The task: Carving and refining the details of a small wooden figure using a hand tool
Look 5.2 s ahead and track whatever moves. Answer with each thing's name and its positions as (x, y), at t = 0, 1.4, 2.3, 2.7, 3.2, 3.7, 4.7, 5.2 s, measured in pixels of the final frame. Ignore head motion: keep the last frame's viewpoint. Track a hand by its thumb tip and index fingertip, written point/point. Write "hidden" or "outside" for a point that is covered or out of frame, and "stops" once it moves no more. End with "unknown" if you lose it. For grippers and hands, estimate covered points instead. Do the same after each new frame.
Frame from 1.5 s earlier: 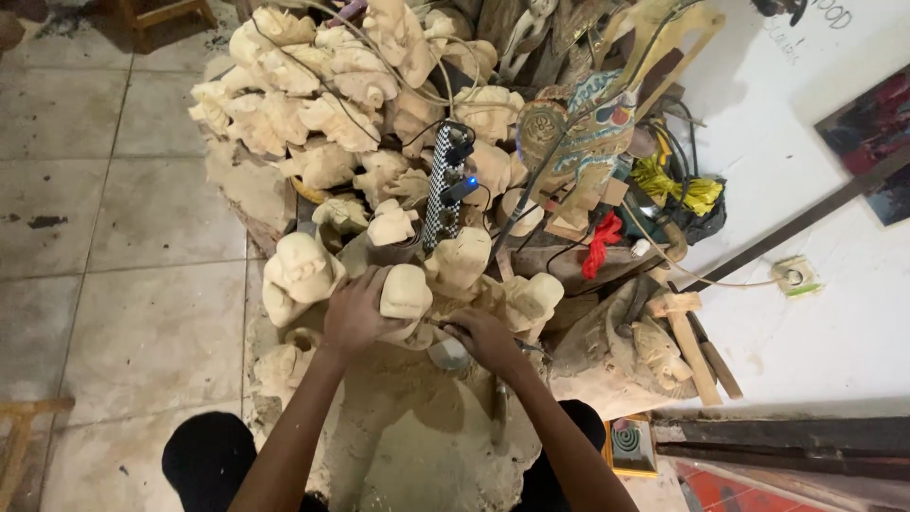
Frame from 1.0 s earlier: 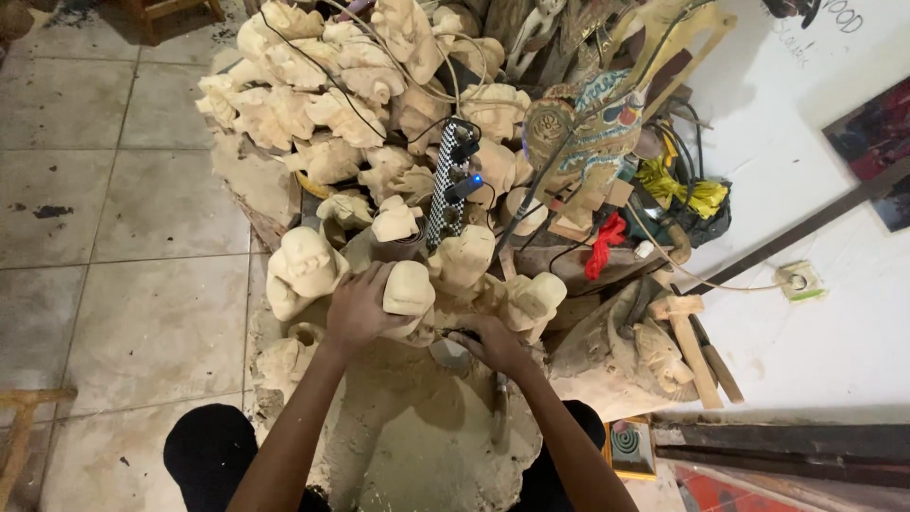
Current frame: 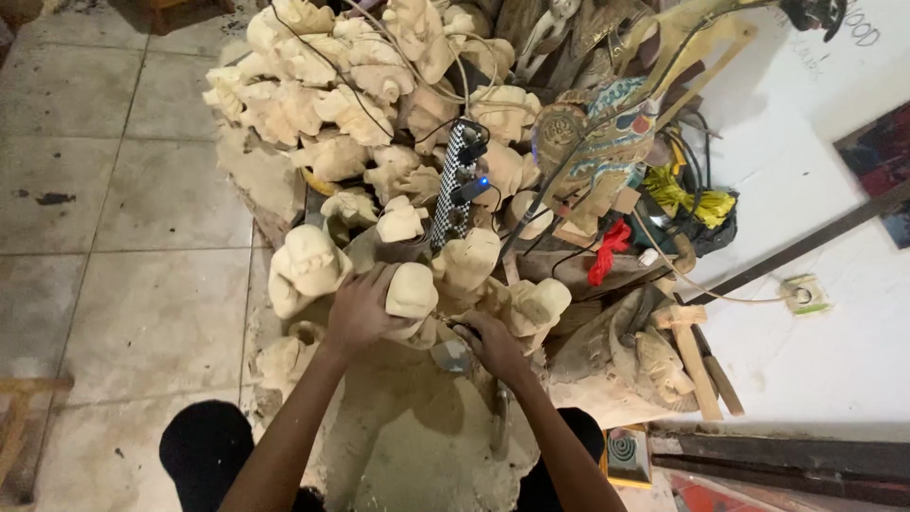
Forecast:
black rotary carving tool: (468, 331) (460, 319) (456, 319) (454, 310) (449, 296) (454, 318) stops
left hand: (416, 323)/(401, 266) (437, 291)/(379, 271) (430, 287)/(372, 268) (431, 291)/(374, 269) (427, 292)/(371, 272) (427, 288)/(372, 271) (426, 289)/(366, 268) (425, 287)/(361, 272)
right hand: (452, 326)/(453, 323) (455, 322)/(454, 313) (453, 323)/(452, 316) (449, 313)/(449, 307) (446, 299)/(445, 292) (455, 325)/(453, 316) (455, 321)/(455, 313) (449, 321)/(447, 313)

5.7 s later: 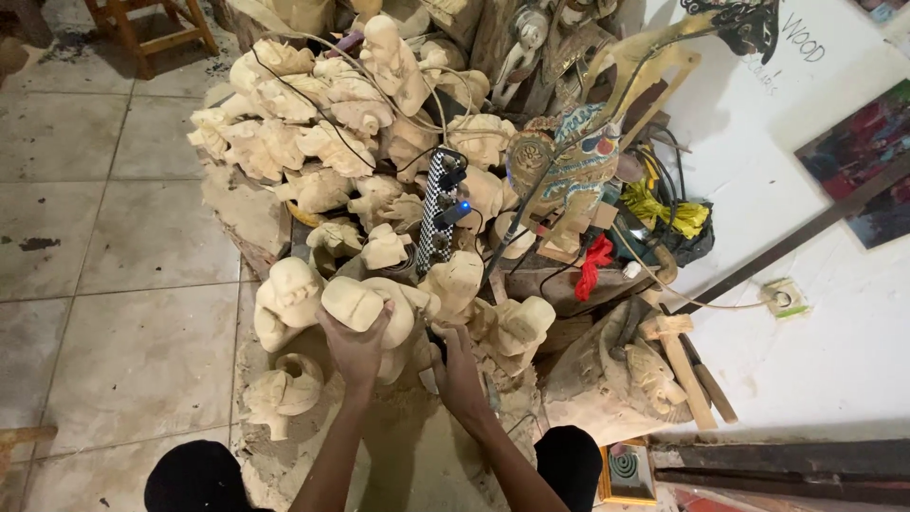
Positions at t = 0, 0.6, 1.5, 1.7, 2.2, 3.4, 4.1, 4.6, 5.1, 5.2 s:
pale carved wooden figure: (375, 316) (374, 315) (377, 316) (379, 312) (381, 316) (382, 315) (402, 337) (403, 333) (392, 330) (390, 331)
black rotary carving tool: (439, 344) (448, 332) (450, 340) (448, 340) (458, 328) (432, 364) (475, 347) (476, 352) (464, 349) (462, 347)
left hand: (389, 304)/(342, 299) (393, 301)/(333, 295) (397, 307)/(333, 293) (391, 304)/(327, 280) (383, 311)/(345, 275) (386, 305)/(358, 270) (399, 326)/(367, 299) (393, 317)/(382, 292) (404, 355)/(381, 302) (402, 362)/(380, 309)
right hand: (430, 345)/(430, 331) (443, 327)/(440, 318) (444, 338)/(443, 334) (440, 337)/(439, 332) (450, 327)/(447, 315) (419, 361)/(416, 349) (462, 344)/(459, 332) (460, 350)/(463, 346) (445, 345)/(447, 345) (444, 346)/(445, 346)

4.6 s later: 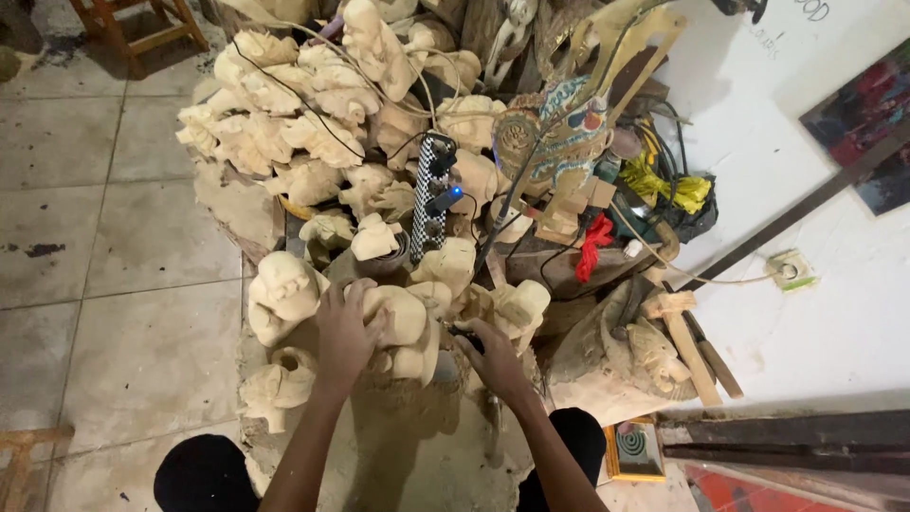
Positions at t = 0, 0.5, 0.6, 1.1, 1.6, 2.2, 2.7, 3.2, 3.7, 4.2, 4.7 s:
pale carved wooden figure: (395, 323) (384, 320) (382, 321) (374, 319) stops
black rotary carving tool: (469, 338) (456, 336) (454, 334) (452, 329) (453, 321) (448, 302) (445, 306) (454, 306) stops
left hand: (384, 307)/(372, 282) (397, 345)/(373, 292) (395, 351)/(372, 299) (426, 357)/(391, 294) (429, 357)/(391, 294) (423, 360)/(394, 290) stops
right hand: (453, 337)/(457, 333) (437, 333)/(439, 333) (435, 334)/(437, 334) (431, 336)/(433, 333) (439, 325)/(441, 317) (437, 301)/(438, 299) (424, 304)/(428, 300) (445, 312)/(443, 299) (471, 336)/(465, 286) (472, 335)/(465, 286) (461, 339)/(456, 286)

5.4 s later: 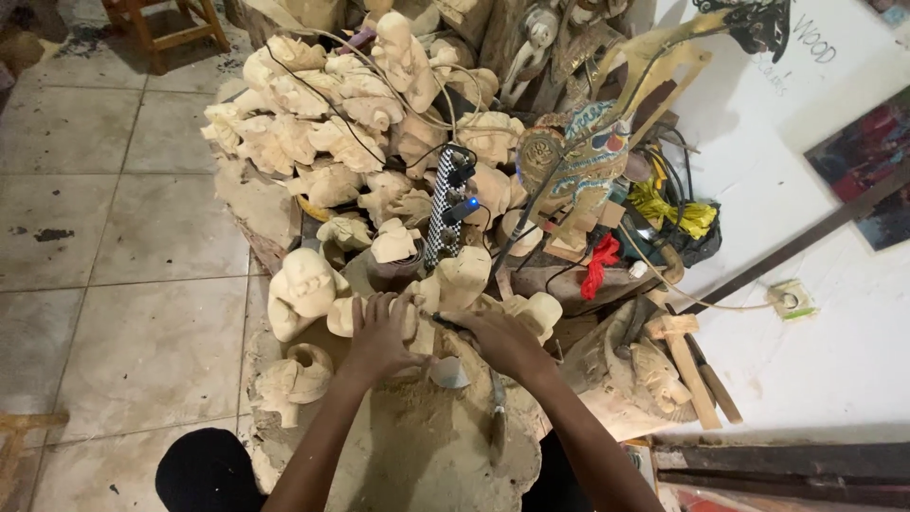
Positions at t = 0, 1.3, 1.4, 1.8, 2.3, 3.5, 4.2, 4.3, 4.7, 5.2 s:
black rotary carving tool: (455, 327) (464, 334) (465, 334) (466, 334) (469, 338) (469, 339) (469, 338) (468, 337) (471, 335) (474, 328)
left hand: (439, 361)/(410, 293) (448, 365)/(423, 300) (451, 366)/(423, 300) (445, 366)/(422, 303) (448, 358)/(423, 301) (443, 369)/(427, 300) (417, 346)/(418, 312) (416, 347)/(417, 312) (418, 349)/(422, 313) (417, 351)/(423, 307)
right hand: (460, 330)/(450, 318) (470, 345)/(461, 333) (472, 349)/(462, 335) (460, 341)/(457, 331) (470, 347)/(457, 326) (469, 348)/(455, 333) (469, 345)/(451, 320) (468, 344)/(454, 320) (467, 338)/(454, 313) (467, 332)/(457, 312)

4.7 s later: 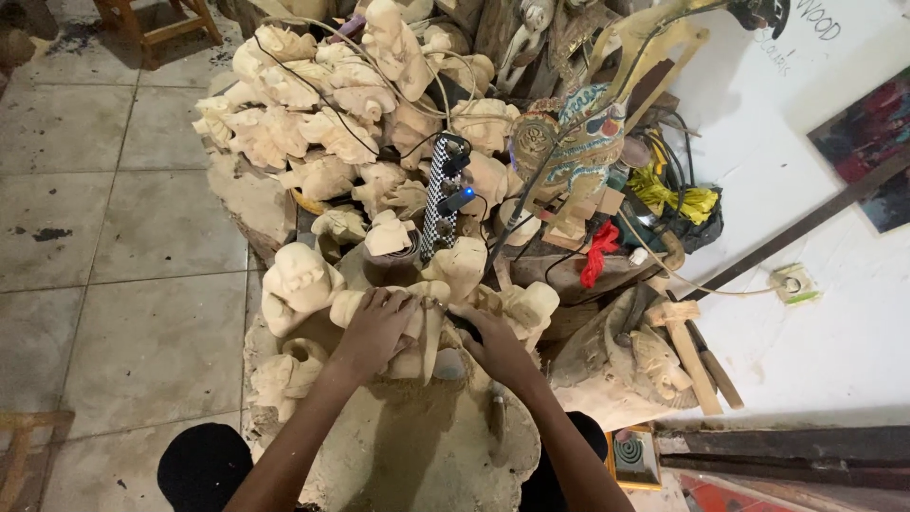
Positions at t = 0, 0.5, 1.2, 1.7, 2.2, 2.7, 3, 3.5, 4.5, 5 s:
black rotary carving tool: (466, 326) (469, 319) (477, 336) (476, 348) (458, 345) stops
left hand: (415, 341)/(418, 304) (413, 343)/(418, 298) (441, 346)/(420, 299) (434, 351)/(418, 303) (424, 346)/(402, 300) (435, 339)/(401, 297) (434, 338)/(400, 297) (433, 340)/(401, 298) (428, 344)/(406, 301) (426, 343)/(406, 301)
right hand: (462, 329)/(448, 304) (462, 323)/(451, 303) (469, 338)/(460, 317) (463, 352)/(455, 328) (450, 353)/(440, 326) (451, 349)/(447, 322) (450, 347)/(446, 322) (448, 347)/(444, 325) (457, 342)/(450, 334) (454, 346)/(443, 335)

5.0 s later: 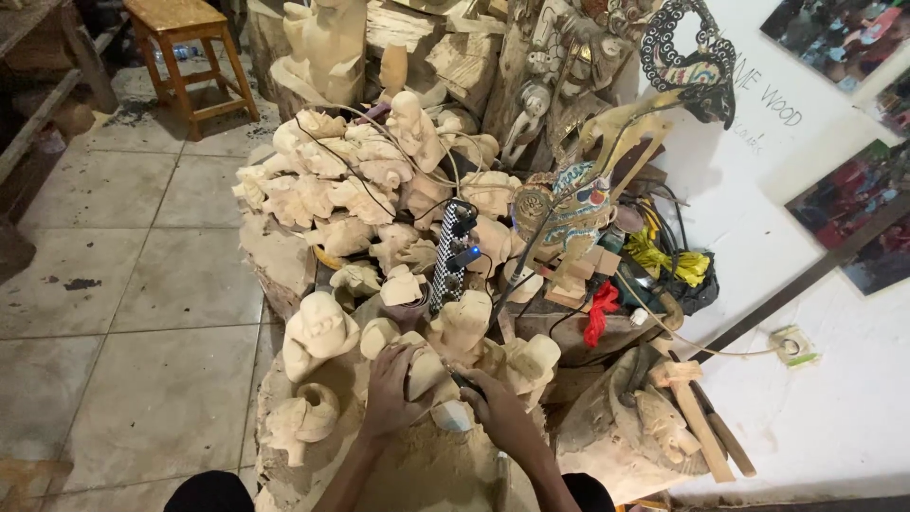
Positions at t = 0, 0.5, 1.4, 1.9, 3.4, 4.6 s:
pale carved wooden figure: (411, 364) (410, 364) (413, 370) (411, 367) (414, 373) (425, 377)
black rotary carving tool: (469, 385) (465, 384) (471, 392) (466, 402) (478, 393) (486, 397)
left hand: (435, 388)/(418, 346) (439, 386)/(417, 345) (433, 398)/(422, 354) (430, 396)/(415, 351) (440, 413)/(440, 365) (426, 413)/(433, 360)
right hand: (462, 388)/(451, 378) (456, 387)/(447, 370) (461, 397)/(459, 381) (455, 408)/(452, 385) (466, 394)/(463, 384) (473, 401)/(478, 390)

